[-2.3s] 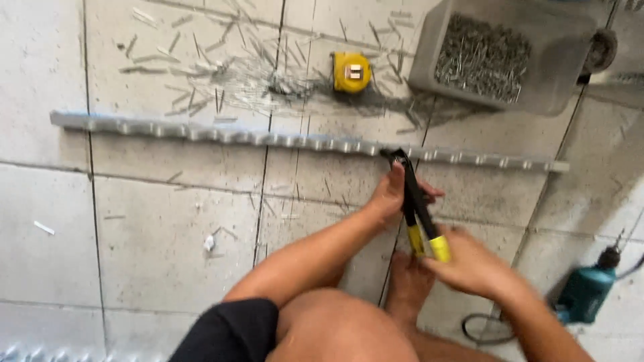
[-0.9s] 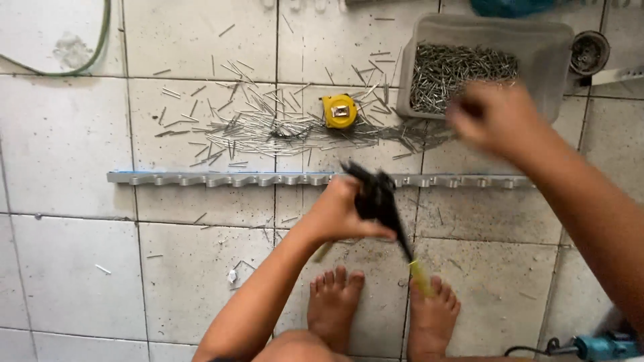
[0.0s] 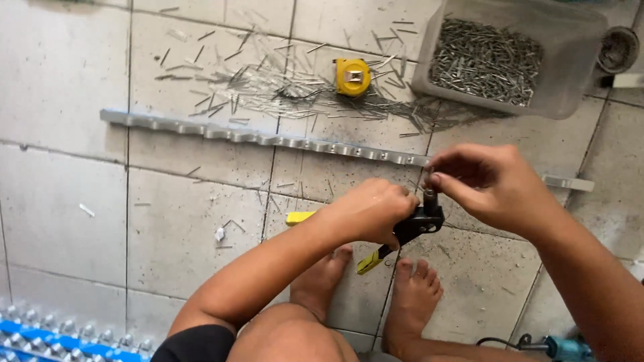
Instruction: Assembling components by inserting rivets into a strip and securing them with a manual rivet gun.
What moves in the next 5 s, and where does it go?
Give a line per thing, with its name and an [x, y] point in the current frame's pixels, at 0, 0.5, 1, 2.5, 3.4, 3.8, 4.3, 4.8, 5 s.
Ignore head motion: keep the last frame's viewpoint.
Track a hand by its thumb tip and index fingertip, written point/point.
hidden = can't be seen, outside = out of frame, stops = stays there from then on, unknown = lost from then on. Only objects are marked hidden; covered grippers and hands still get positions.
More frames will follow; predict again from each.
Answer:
black rivet gun with yellow grips: [404, 229] [399, 195] [403, 197] [405, 190] [418, 196] [425, 202] [385, 227] [393, 220] [394, 222]
long aluminium strip with wavy clips: [342, 150] [342, 150] [342, 150] [334, 144] [361, 142] [380, 153] stops
left hand: [389, 242]/[398, 215] [405, 172]/[405, 180] [391, 160]/[406, 178] [377, 155]/[404, 176] [400, 150]/[421, 178] [442, 196]/[429, 188] [384, 255]/[380, 225] [387, 245]/[383, 216] [380, 242]/[380, 218]
right hand: [435, 188]/[426, 175] [400, 244]/[398, 226] [412, 238]/[426, 227] [411, 240]/[420, 240] [407, 244]/[423, 241] [429, 249]/[440, 251] [452, 66]/[452, 53] [456, 80]/[455, 77] [419, 172]/[414, 165]

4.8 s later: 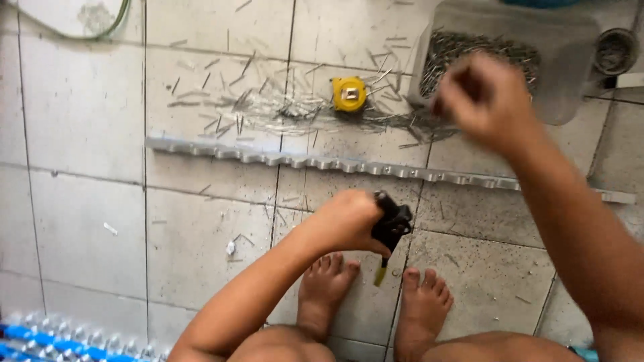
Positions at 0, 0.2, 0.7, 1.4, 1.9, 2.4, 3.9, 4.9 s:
black rivet gun with yellow grips: [389, 231] [391, 233] [396, 232] [410, 207] [415, 202] [416, 204] [423, 197] [393, 235]
long aluminium strip with wavy clips: [384, 170] [384, 170] [384, 170] [359, 159] [364, 161] [376, 162] [405, 165] [387, 167]
left hand: [384, 256]/[379, 228] [378, 253]/[378, 230] [386, 252]/[389, 225] [362, 191]/[354, 166] [360, 194]/[355, 167] [396, 159]/[416, 180] [399, 166]/[419, 181] [381, 255]/[376, 226]
right hand: [440, 95]/[440, 93] [406, 185]/[401, 178] [409, 201]/[404, 188] [410, 236]/[423, 251] [428, 231]/[437, 237] [425, 245]/[436, 244] [432, 242]/[438, 234] [450, 123]/[451, 118]

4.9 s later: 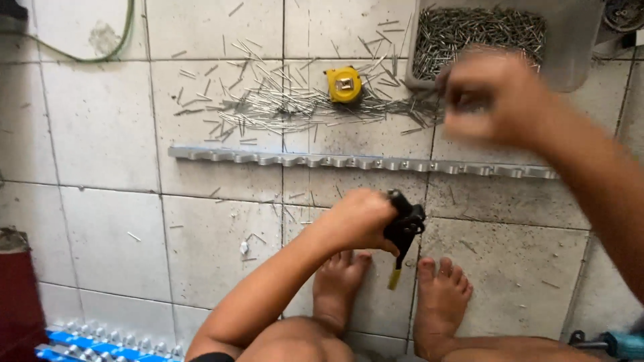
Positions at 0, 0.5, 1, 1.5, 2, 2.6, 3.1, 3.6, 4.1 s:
black rivet gun with yellow grips: [402, 231] [412, 241] [408, 225] [416, 205] [426, 195] [425, 194] [422, 198] [424, 217] [427, 194]
long aluminium strip with wavy clips: [394, 165] [394, 165] [394, 165] [394, 165] [397, 161] [409, 161] [427, 162] [419, 177] [424, 167]
small silver rivet: hidden [412, 197] [396, 177] hidden hidden hidden hidden hidden hidden
left hand: [391, 252]/[385, 223] [390, 251]/[391, 235] [409, 248]/[403, 218] [369, 201]/[363, 182] [364, 194]/[350, 161] [410, 163]/[430, 178] [383, 171]/[419, 186] [385, 176]/[420, 193] [393, 157]/[430, 179]
right hand: [449, 114]/[450, 109] [421, 200]/[413, 194] [437, 217]/[409, 173] [428, 243]/[420, 245] [446, 230]/[443, 243] [443, 241]/[456, 235] [442, 249]/[450, 248] [443, 261]/[450, 246] [435, 232]/[445, 236]

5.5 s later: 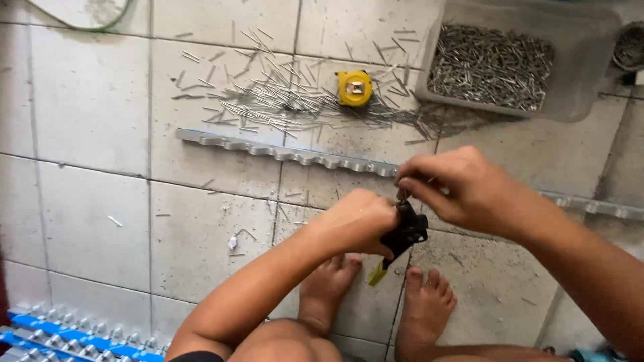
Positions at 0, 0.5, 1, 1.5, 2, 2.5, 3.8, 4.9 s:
black rivet gun with yellow grips: [399, 237] [403, 226] [393, 197] [406, 199] [425, 199] [422, 216] [418, 210] [375, 242]
long aluminium strip with wavy clips: [418, 173] [418, 173] [418, 173] [405, 168] [406, 168] [429, 177] [435, 181] [430, 172]
left hand: [382, 254]/[378, 227] [395, 249]/[390, 217] [360, 205]/[349, 180] [360, 191]/[357, 161] [392, 195]/[386, 183] [395, 175]/[422, 193] [402, 184]/[416, 192] [369, 267]/[363, 235]
right hand: [405, 190]/[400, 186] [421, 206]/[407, 183] [395, 227]/[398, 232] [412, 217]/[413, 222] [415, 233]/[435, 241] [427, 259]/[438, 256] [424, 253]/[434, 250] [434, 49]/[449, 38]

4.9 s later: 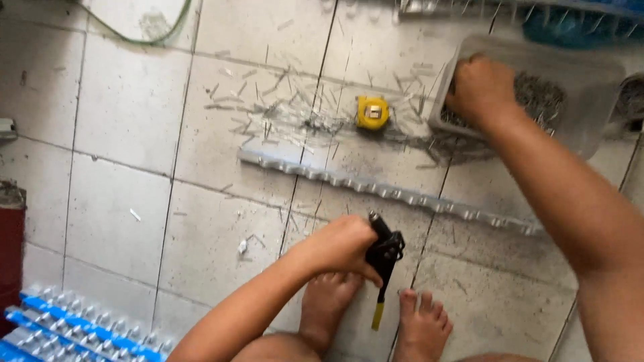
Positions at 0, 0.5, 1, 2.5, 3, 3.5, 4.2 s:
black rivet gun with yellow grips: [383, 261] [394, 259] [393, 259] [409, 230] [417, 230] [417, 229] [431, 242]
long aluminium strip with wavy clips: [443, 206] [443, 206] [443, 206] [443, 206] [442, 206] [450, 210] [459, 212]
left hand: [376, 286]/[372, 254] [380, 282]/[378, 249] [378, 281]/[379, 254] [370, 222]/[365, 199] [364, 216]/[361, 191] [400, 184]/[426, 212] [400, 196]/[432, 222]
right hand: [453, 87]/[468, 78] [460, 83]/[454, 71] [487, 84]/[481, 66] [417, 262]/[410, 270] [420, 258]/[430, 266] [423, 276]/[433, 272] [433, 298]/[444, 288]

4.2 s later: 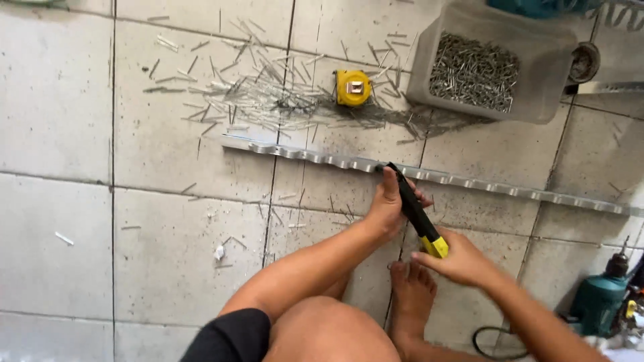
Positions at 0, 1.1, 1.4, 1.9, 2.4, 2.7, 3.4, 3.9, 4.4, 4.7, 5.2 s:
black rivet gun with yellow grips: [415, 209] [423, 204] [377, 212] [396, 224] [408, 229] [408, 217] [412, 196] [407, 190] stops
small silver rivet: hidden hidden hidden [425, 118] [423, 184] [412, 171] hidden hidden hidden hidden hidden
left hand: [382, 168]/[412, 189] [434, 223]/[424, 200] [383, 238]/[377, 203] [384, 246]/[375, 219] [387, 243]/[389, 222] [409, 247]/[401, 208] [355, 186]/[349, 158] [349, 183]/[345, 156] [353, 191]/[346, 158] [348, 191]/[348, 163] [349, 198]/[348, 165]
right hand: [423, 261]/[429, 249] [464, 270]/[471, 272] [451, 76]/[448, 65] [439, 114]/[442, 111] [428, 184]/[436, 185] [428, 204]/[415, 182] [430, 219]/[421, 232] [430, 216]/[434, 209] [424, 223]/[430, 220] [420, 226]/[426, 221] [422, 215]/[426, 215]

